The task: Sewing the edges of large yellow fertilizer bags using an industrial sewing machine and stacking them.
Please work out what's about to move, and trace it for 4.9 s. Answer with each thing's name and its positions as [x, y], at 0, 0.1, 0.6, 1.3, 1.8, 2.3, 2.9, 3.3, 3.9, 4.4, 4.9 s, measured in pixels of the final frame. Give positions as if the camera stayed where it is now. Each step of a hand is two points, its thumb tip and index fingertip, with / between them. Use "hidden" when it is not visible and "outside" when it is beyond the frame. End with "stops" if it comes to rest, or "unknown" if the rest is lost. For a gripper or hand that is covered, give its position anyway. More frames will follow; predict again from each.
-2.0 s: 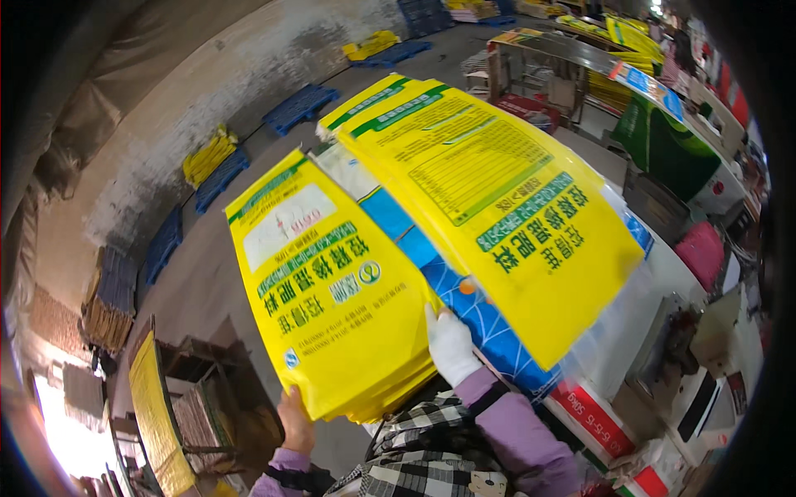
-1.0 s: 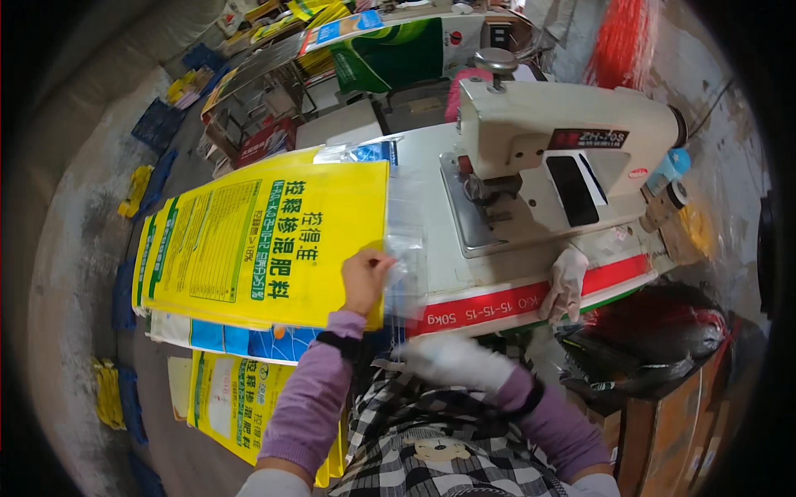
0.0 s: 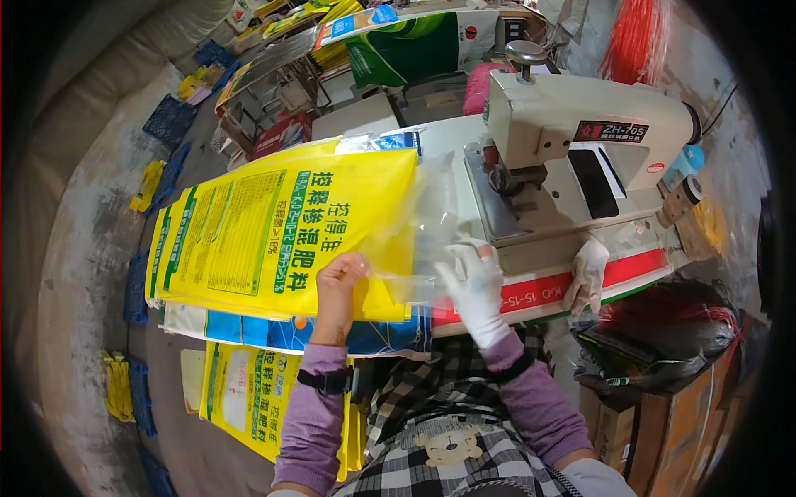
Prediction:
yellow fertilizer bag: [284, 232] [283, 234] [287, 231] [288, 264] [292, 268] [262, 292] [388, 216] [404, 213] [367, 211] [397, 208] [389, 214]
left hand: [361, 263]/[365, 264] [378, 267]/[384, 267] [377, 285]/[377, 296] [325, 382]/[316, 384] [309, 392]/[306, 390] [192, 342]/[192, 327] [461, 189]/[474, 187] [487, 205]/[486, 205] [456, 310]/[456, 288] [484, 328]/[480, 314] [445, 330]/[463, 316]
right hand: [439, 263]/[457, 254] [392, 293]/[403, 275] [392, 311]/[383, 298] [383, 275]/[388, 266] [425, 260]/[429, 245] [327, 363]/[313, 353] [525, 324]/[531, 300] [503, 309]/[513, 285] [496, 276]/[475, 268] [472, 325]/[480, 291] [483, 332]/[501, 292]

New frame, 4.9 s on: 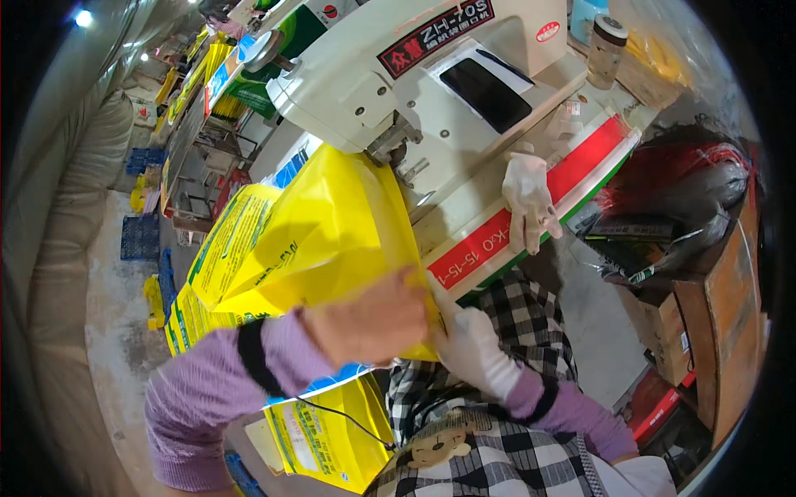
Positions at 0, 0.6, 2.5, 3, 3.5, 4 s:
yellow fertilizer bag: [305, 248] [279, 229] [285, 268] [254, 313] [231, 375] [307, 459]
left hand: [384, 340]/[395, 319] [420, 314]/[397, 279] [261, 385]/[260, 372] [231, 379]/[225, 378] [305, 451]/[310, 441] [392, 486]/[383, 484]
right hand: [432, 320]/[431, 271] [412, 233]/[413, 189] [428, 286]/[438, 274] [306, 369]/[321, 355] [321, 302]/[311, 295] [374, 373]/[359, 370]

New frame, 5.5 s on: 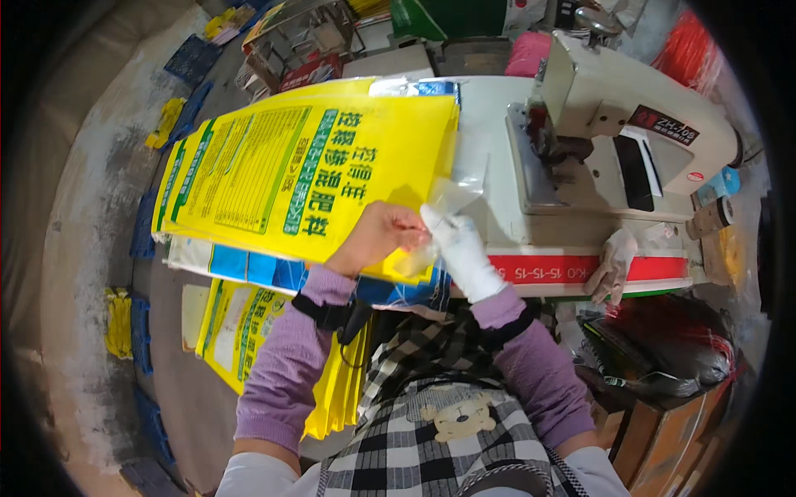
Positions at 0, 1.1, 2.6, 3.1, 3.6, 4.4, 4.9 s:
yellow fertilizer bag: [305, 171] [314, 174] [308, 212] [303, 207] [262, 233] [434, 184] [455, 163]
left hand: [423, 242]/[425, 234] [397, 237]/[391, 253] [314, 354]/[325, 336] [302, 344]/[299, 344] [155, 298]/[162, 287] [486, 152]/[504, 159] [503, 312]/[517, 283]
right hand: [428, 212]/[418, 226] [402, 275]/[405, 262] [460, 187]/[475, 175] [456, 205]/[464, 203] [332, 324]/[311, 310] [533, 313]/[544, 291] [534, 271]/[535, 258]

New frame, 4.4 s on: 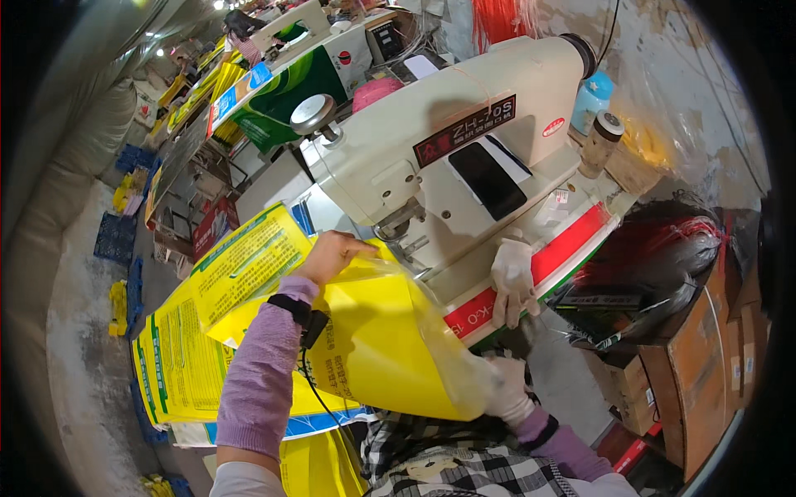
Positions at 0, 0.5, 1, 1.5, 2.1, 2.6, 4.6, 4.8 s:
yellow fertilizer bag: [323, 311] [317, 308] [301, 312] [331, 341] [348, 309] [304, 315] [224, 385] [213, 411]
left hand: [350, 256]/[369, 251] [406, 402]/[411, 369] [371, 410]/[374, 405] [422, 417]/[408, 406] [340, 299]/[338, 296] [394, 391]/[378, 380] [200, 445]/[206, 440] [281, 473]/[281, 468]
right hand: [459, 369]/[459, 346] [437, 338]/[432, 327] [377, 354]/[360, 352] [422, 386]/[431, 348] [430, 352]/[424, 314] [410, 314]/[407, 294] [333, 449]/[327, 432] [281, 350]/[270, 319]

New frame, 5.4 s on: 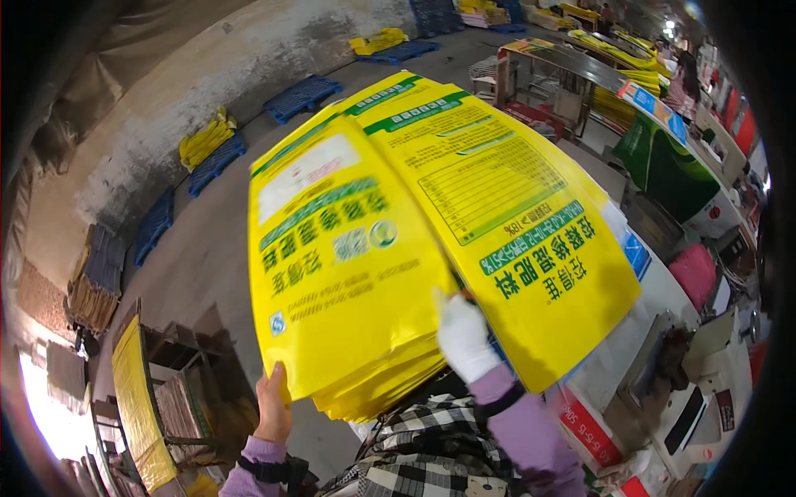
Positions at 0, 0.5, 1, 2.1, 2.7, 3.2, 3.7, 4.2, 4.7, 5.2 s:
yellow fertilizer bag: [336, 255] [357, 301] [468, 366] stops
yellow fertilizer bag: [510, 211] [510, 211] [527, 227] [541, 248] [533, 250] [534, 254] [519, 275] [514, 274] [471, 241] [583, 311]
left hand: [283, 366]/[290, 357] [339, 390]/[334, 384] [572, 369]/[570, 360] [567, 333]/[568, 336] [541, 367]/[531, 362] [555, 376]/[550, 373] [453, 390]/[465, 385] [429, 384]/[428, 378] [531, 173]/[530, 148] [641, 332]/[645, 342]
right hand: [450, 311]/[444, 298] [450, 352]/[461, 329] [487, 436]/[484, 426] [583, 391]/[595, 393] [551, 392]/[562, 377] [552, 379]/[553, 365] [585, 375]/[605, 362] [611, 379]/[614, 385] [526, 408]/[531, 378] [572, 456]/[588, 445]

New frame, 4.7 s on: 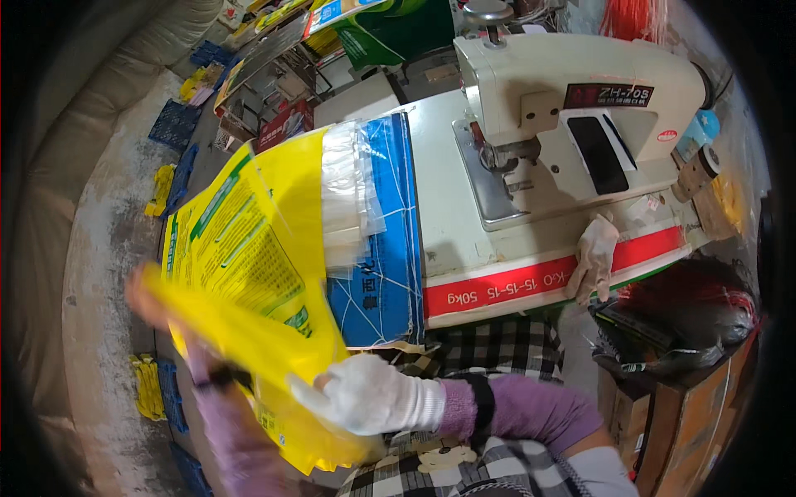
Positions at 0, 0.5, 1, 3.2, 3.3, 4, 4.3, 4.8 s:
yellow fertilizer bag: [255, 298] [400, 216] [409, 190] [409, 204] [408, 204] [403, 196] [403, 225] [393, 168]
left hand: [180, 268]/[171, 254] [454, 168]/[468, 168] [488, 266]/[494, 255] [465, 298]/[465, 293] [448, 314]/[448, 308] [477, 309]/[477, 289] [503, 388]/[512, 373] [250, 135]/[249, 126]
right hand: [338, 376]/[311, 358] [527, 310]/[527, 289] [511, 283]/[511, 257] [493, 290]/[496, 263] [495, 303]/[495, 274] [494, 294]/[507, 254] [511, 219]/[518, 224] [464, 251]/[489, 272]

